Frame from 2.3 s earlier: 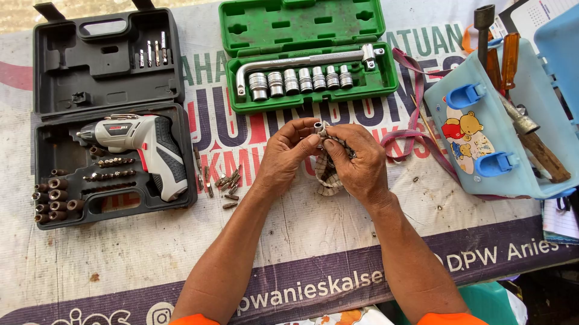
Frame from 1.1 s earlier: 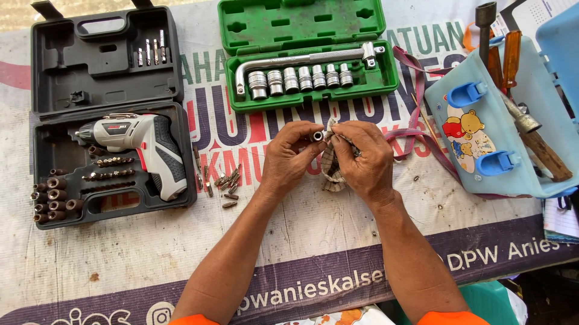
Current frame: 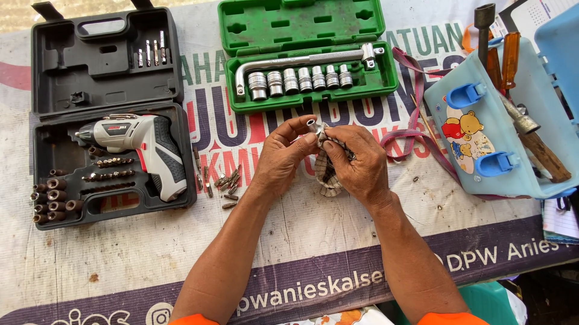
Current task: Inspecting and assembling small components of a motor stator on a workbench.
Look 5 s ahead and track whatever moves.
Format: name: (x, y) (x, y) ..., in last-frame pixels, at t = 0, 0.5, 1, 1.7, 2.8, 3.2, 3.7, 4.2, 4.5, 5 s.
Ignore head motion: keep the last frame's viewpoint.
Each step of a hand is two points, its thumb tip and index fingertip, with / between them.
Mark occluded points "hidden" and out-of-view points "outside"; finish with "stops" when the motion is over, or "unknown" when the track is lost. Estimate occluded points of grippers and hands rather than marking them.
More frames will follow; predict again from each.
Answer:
left hand: (314, 136)/(313, 118) (312, 133)/(312, 118) (309, 131)/(310, 117) (313, 134)/(307, 114) (313, 134)/(310, 115) (317, 139)/(317, 121) (318, 138)/(307, 106) (312, 131)/(314, 123) stops

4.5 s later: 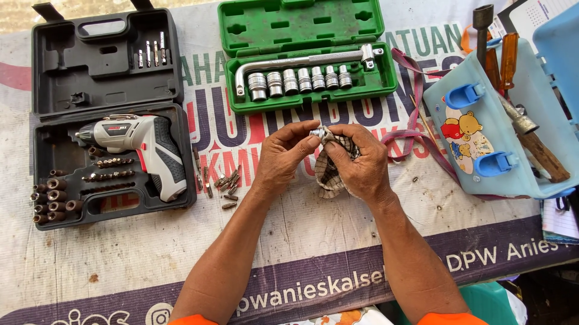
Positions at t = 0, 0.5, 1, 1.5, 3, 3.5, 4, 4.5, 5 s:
left hand: (318, 138)/(316, 122) (322, 142)/(318, 125) (321, 143)/(322, 127) (323, 142)/(322, 125) (314, 134)/(316, 118) (315, 134)/(312, 116) (305, 129)/(303, 112) (311, 132)/(310, 114) (314, 135)/(310, 114)

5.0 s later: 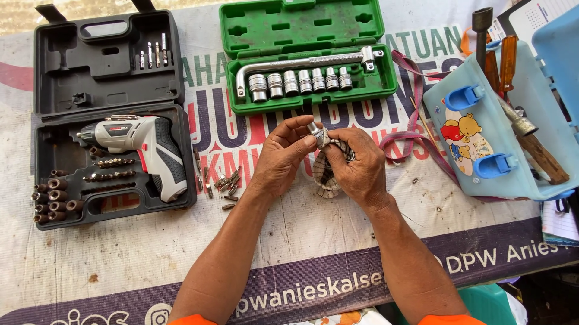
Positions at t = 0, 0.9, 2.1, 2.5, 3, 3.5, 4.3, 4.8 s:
right hand: (325, 141)/(328, 134) (328, 140)/(329, 135) (322, 142)/(326, 136) (328, 139)/(332, 134) (327, 141)/(328, 135) (332, 138)/(334, 130) (330, 137)/(330, 132) (339, 133)/(341, 126)

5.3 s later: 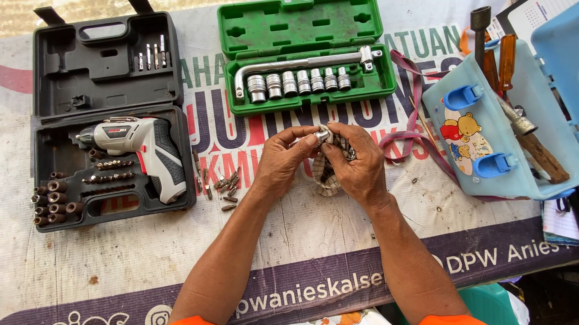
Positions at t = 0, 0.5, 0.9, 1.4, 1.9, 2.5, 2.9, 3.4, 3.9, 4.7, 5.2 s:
small chrome socket: (322, 135) (322, 137) (319, 139) (321, 139) (325, 139) (323, 137) (322, 132) (319, 133) (319, 136) (350, 123) (358, 96)
checkered cloth rag: (327, 167) (328, 169) (326, 169) (327, 170) (328, 171) (329, 170) (328, 169) (329, 171) (336, 174) (357, 164) (371, 152)
left hand: (314, 137)/(314, 129) (317, 137)/(318, 128) (320, 142)/(315, 129) (309, 132)/(315, 130) (322, 145)/(318, 134) (327, 146)/(322, 129) (320, 142)/(318, 129) (320, 143)/(316, 124) (322, 146)/(319, 129) (354, 139)/(352, 105) (363, 111)/(363, 79)
right hand: (324, 141)/(330, 126) (334, 138)/(330, 125) (328, 141)/(328, 127) (327, 141)/(328, 129) (329, 141)/(330, 131) (331, 141)/(333, 131) (329, 139)/(331, 133) (329, 139)/(328, 134) (333, 140)/(330, 138) (362, 122)/(358, 117) (383, 111)/(380, 106)

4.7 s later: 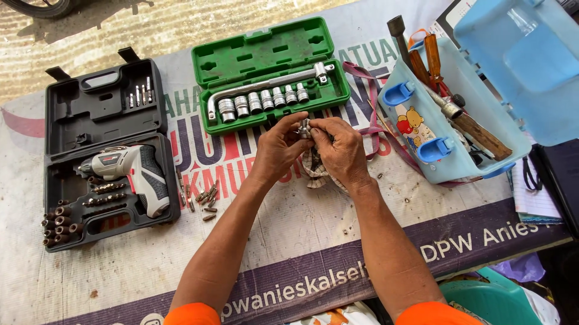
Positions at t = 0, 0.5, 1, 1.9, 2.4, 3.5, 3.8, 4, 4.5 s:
small chrome socket: (305, 128) (312, 105) (314, 89) stops
checkered cloth rag: (316, 164) (328, 152) (329, 153) (321, 152) (318, 150) (237, 204) (230, 211) (235, 205) (234, 210)
left hand: (314, 143)/(306, 113) (321, 117)/(314, 90) (325, 94)/(311, 76) (301, 174)/(295, 152) (263, 190)/(253, 171) (197, 194)/(196, 177) (183, 204)/(186, 185) (172, 194)/(171, 192) (195, 196)/(190, 189)
right hand: (314, 126)/(309, 122) (333, 115)/(330, 111) (331, 116)/(330, 111) (322, 118)/(321, 112) (311, 124)/(313, 113) (225, 184)/(215, 178) (219, 187)/(209, 182) (226, 181)/(216, 175) (222, 186)/(212, 180)

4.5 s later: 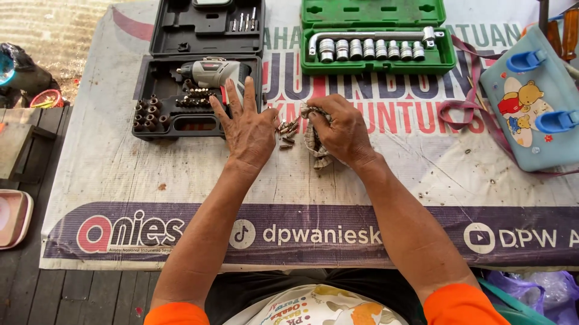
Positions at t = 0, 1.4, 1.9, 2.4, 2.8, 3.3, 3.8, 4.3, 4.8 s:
checkered cloth rag: (317, 140) (303, 144) stops
left hand: (276, 123)/(273, 115) (288, 124)/(283, 98) (283, 118)/(268, 92) (291, 125)/(279, 98) (289, 121)/(275, 95) (290, 124)/(274, 96) (291, 125)/(275, 97) (287, 123)/(273, 96) (291, 120)/(282, 102)
right hand: (312, 113)/(307, 103) (295, 124)/(294, 114) (304, 115)/(302, 107) (295, 126)/(294, 109) (301, 119)/(300, 115) (295, 120)/(293, 112) (303, 114)/(298, 111) stops

